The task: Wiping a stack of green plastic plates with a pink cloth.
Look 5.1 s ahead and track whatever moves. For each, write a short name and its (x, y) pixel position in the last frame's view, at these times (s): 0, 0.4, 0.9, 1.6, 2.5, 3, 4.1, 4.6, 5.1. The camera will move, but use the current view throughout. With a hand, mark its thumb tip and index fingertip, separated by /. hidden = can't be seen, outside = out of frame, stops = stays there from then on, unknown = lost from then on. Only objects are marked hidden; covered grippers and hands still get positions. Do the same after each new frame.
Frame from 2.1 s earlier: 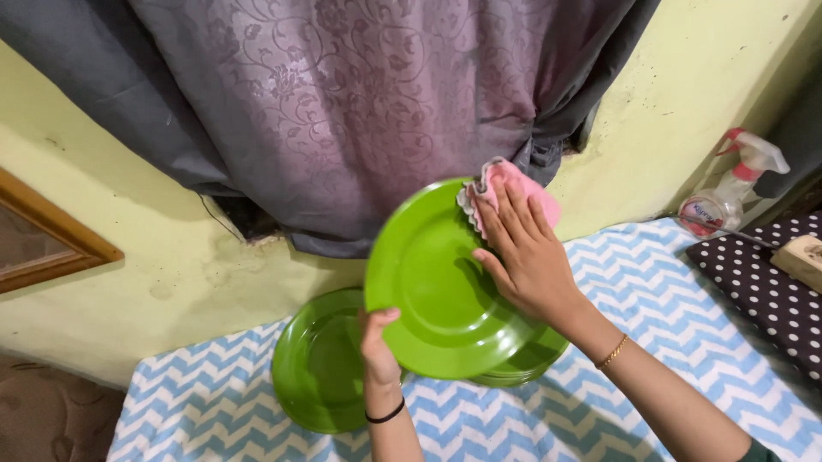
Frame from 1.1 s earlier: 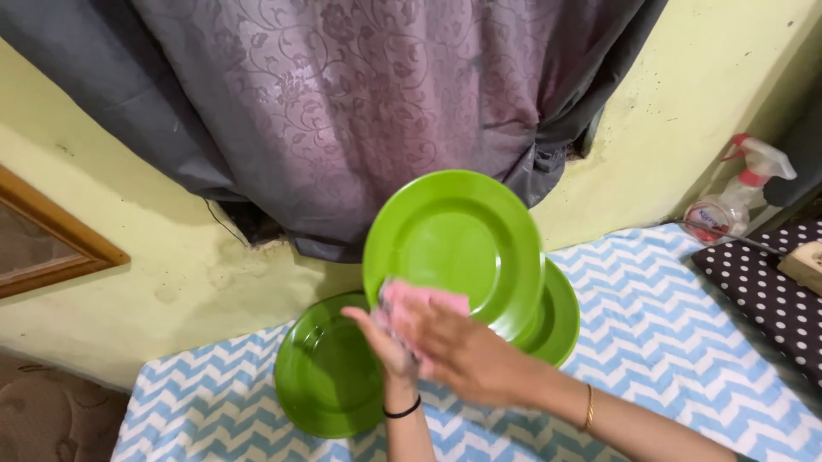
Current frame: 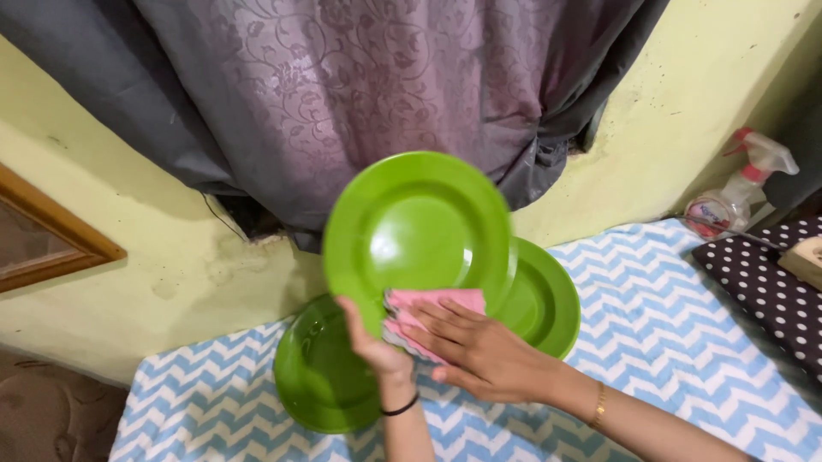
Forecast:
green plastic plate: (419, 248) (430, 243) (413, 245) (407, 243) (450, 256) (472, 264) (433, 261) (442, 262) (427, 261)
pink cloth with gray edging: (432, 318) (422, 314) (451, 312) (454, 302) (485, 218) (468, 232) (533, 167) (484, 201) (493, 233)
left hand: (339, 304)/(357, 270) (353, 309)/(362, 282) (339, 315)/(354, 277) (348, 326)/(355, 287) (361, 301)/(379, 273) (387, 297)/(408, 278) (342, 309)/(365, 275) (350, 305)/(372, 270) (336, 301)/(359, 267)
right hand: (430, 379)/(402, 322) (421, 382)/(393, 322) (447, 347)/(417, 308) (453, 328)/(433, 296) (460, 268)/(456, 214) (451, 287)/(434, 234) (540, 166)/(540, 109) (480, 188)/(481, 176) (491, 219)/(481, 217)

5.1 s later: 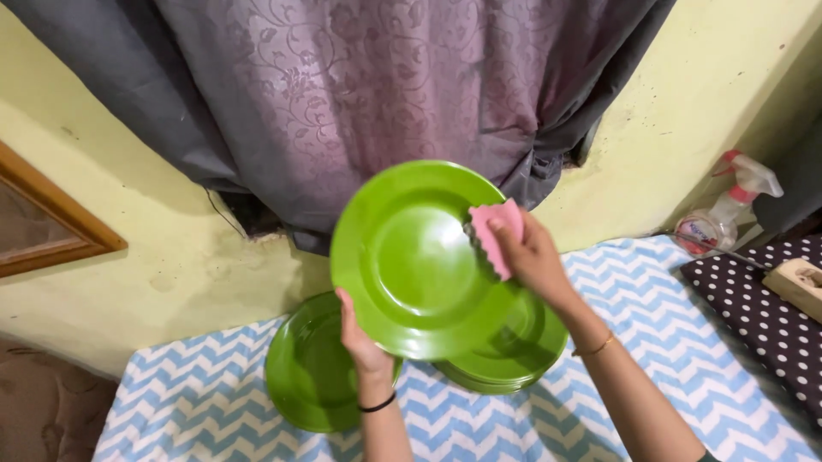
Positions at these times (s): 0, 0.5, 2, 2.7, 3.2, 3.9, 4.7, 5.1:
green plastic plate: (429, 259) (443, 273) (434, 263) (423, 221) (422, 251) (429, 254) (422, 239) (426, 244)
pink cloth with gray edging: (496, 235) (511, 228) (513, 241) (496, 250) (498, 253) (512, 241) (499, 248) (500, 247)
left hand: (336, 294)/(361, 262) (345, 292)/(373, 264) (342, 287)/(369, 264) (364, 285)/(378, 254) (360, 287)/(355, 279) (357, 276)/(363, 272) (358, 273)/(352, 267) (364, 270)/(365, 273)
right hand: (494, 221)/(485, 219) (509, 211)/(497, 217) (515, 228)/(499, 223) (498, 238)/(481, 249) (497, 243)/(485, 242) (516, 227)/(501, 214) (502, 236)/(484, 241) (499, 235)/(485, 237)

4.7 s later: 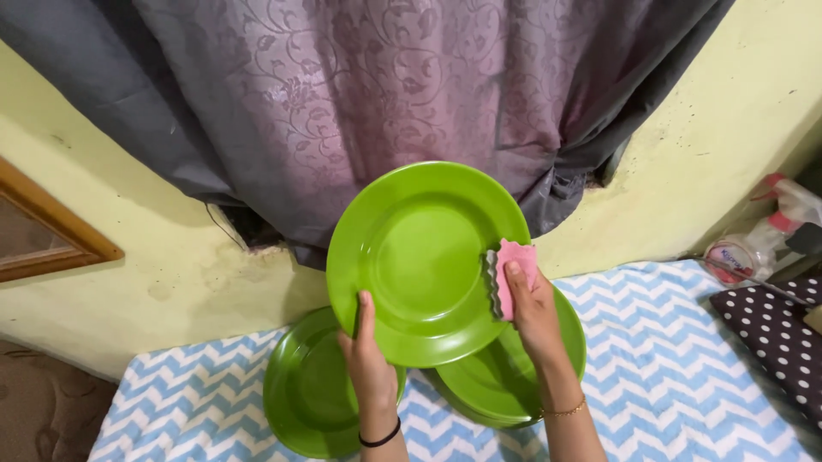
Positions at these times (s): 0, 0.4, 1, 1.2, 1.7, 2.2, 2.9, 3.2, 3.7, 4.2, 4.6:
green plastic plate: (429, 264) (432, 269) (421, 276) (433, 276) (432, 280) (428, 254) (437, 302) (437, 298) (422, 272) (435, 254) (434, 281)
left hand: (360, 299)/(356, 289) (367, 295)/(369, 297) (355, 295)/(367, 296) (368, 297)/(373, 300) (366, 295)/(380, 300) (375, 298)/(383, 291) (373, 301)/(379, 301) (374, 299)/(381, 299) (363, 294)/(367, 291) (368, 293)/(360, 274) (368, 295)/(373, 294)
right hand: (514, 264)/(495, 267) (510, 263)/(496, 264) (504, 260)/(489, 251) (514, 261)/(501, 250) (522, 259)/(507, 244) (518, 266)/(495, 270) (522, 264)/(505, 261) (523, 263)/(507, 256) (512, 275)/(492, 287) (519, 259)/(510, 242) (516, 265)/(503, 269)

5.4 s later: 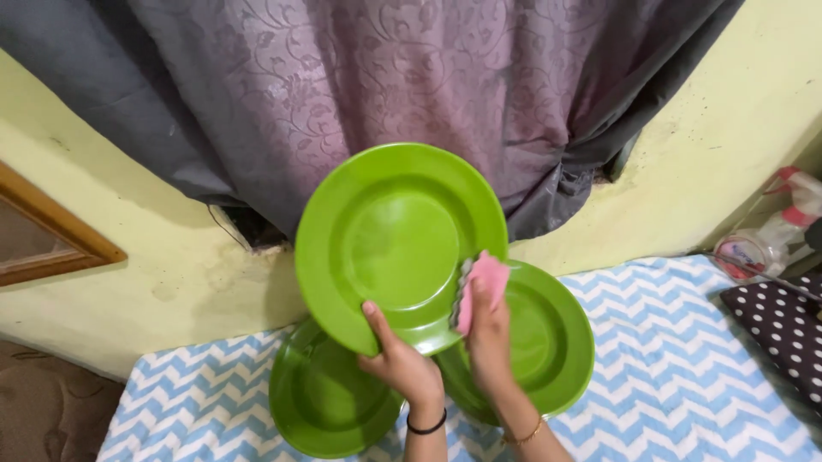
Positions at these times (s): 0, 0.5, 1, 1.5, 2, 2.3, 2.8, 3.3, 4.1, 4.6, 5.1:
green plastic plate: (402, 249) (439, 278) (447, 234) (468, 316) (446, 281) (451, 301) (420, 242) (454, 310) (436, 287) (439, 243) (436, 278)
pink cloth with gray edging: (479, 290) (530, 269) (516, 278) (547, 280) (530, 280) (537, 275) (492, 289) (537, 283) (526, 274) (513, 278) (520, 282)
left hand: (367, 306)/(366, 296) (375, 291)/(381, 287) (399, 292)/(380, 274) (397, 300)/(405, 323) (371, 292)/(387, 294) (377, 297)/(388, 307) (367, 303)/(377, 289) (385, 299)/(393, 306) (364, 293)/(373, 289) (384, 292)/(381, 278) (362, 292)/(376, 294)
right hand: (481, 281)/(460, 293) (533, 257)/(512, 251) (522, 272)/(496, 275) (544, 269)/(529, 271) (526, 268)/(511, 267) (535, 265)/(519, 273) (496, 278)/(476, 281) (532, 271)/(520, 277) (524, 265)/(517, 243) (519, 268)/(500, 257) (518, 272)/(506, 274)

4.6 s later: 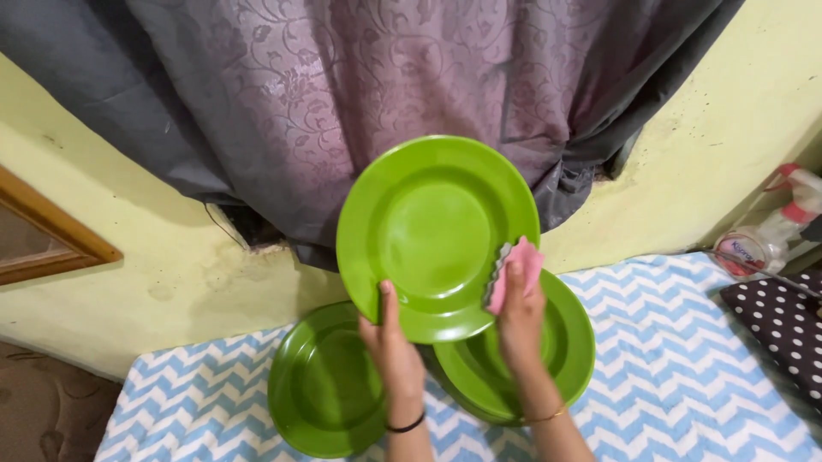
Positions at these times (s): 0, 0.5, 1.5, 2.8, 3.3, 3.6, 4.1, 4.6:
green plastic plate: (438, 239) (435, 273) (424, 247) (446, 291) (434, 239) (446, 287) (438, 264) (437, 258)
pink cloth with gray edging: (512, 273) (520, 277) (491, 298) (534, 268) (510, 275) (534, 272) (523, 273) (517, 273)
left hand: (383, 288)/(381, 274) (361, 288)/(375, 290) (369, 302)/(367, 288) (374, 290)/(384, 303) (376, 288)/(367, 276) (379, 292)/(387, 297) (369, 287)/(376, 284) (373, 286)/(373, 278)
right hand: (519, 263)/(500, 252) (517, 267)/(505, 270) (500, 289)/(502, 269) (534, 256)/(514, 251) (515, 265)/(491, 277) (531, 260)/(514, 263) (522, 269)/(506, 277) (510, 265)/(499, 264)

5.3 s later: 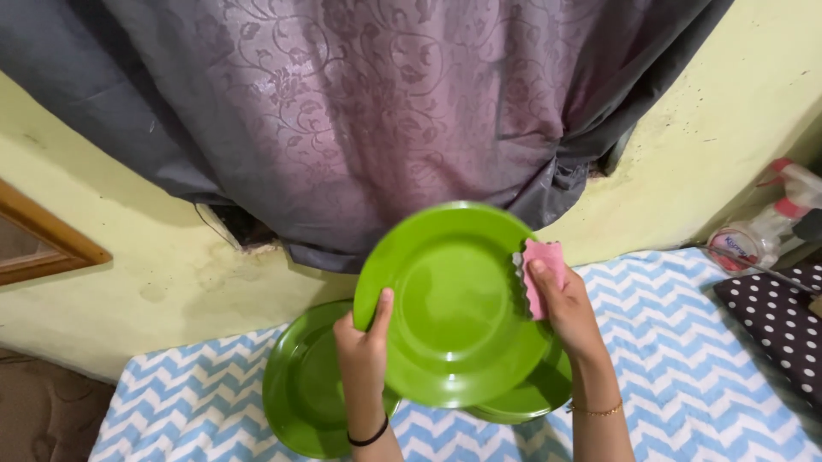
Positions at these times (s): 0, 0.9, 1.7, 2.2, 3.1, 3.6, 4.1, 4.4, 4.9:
green plastic plate: (453, 304) (406, 244) (454, 275) (446, 297) (450, 262) (420, 259) (434, 260) (473, 271) (458, 266)
pink cloth with gray edging: (539, 275) (484, 286) (537, 274) (534, 272) (533, 269) (456, 300) (433, 322) (451, 275) (428, 286)
left hand: (386, 295)/(395, 310) (354, 304)/(356, 288) (387, 290)/(396, 302) (380, 295)/(385, 301) (386, 306)/(399, 285) (358, 315)/(375, 288) (360, 312)/(378, 284) (389, 311)/(403, 287) (376, 305)/(399, 290)
right hand: (538, 261)/(519, 269) (483, 275)/(464, 280) (532, 263)/(518, 266) (531, 263)/(519, 276) (524, 259)/(523, 246) (428, 342)/(430, 305) (422, 360)/(410, 312) (442, 317)/(425, 265) (423, 328)/(403, 289)

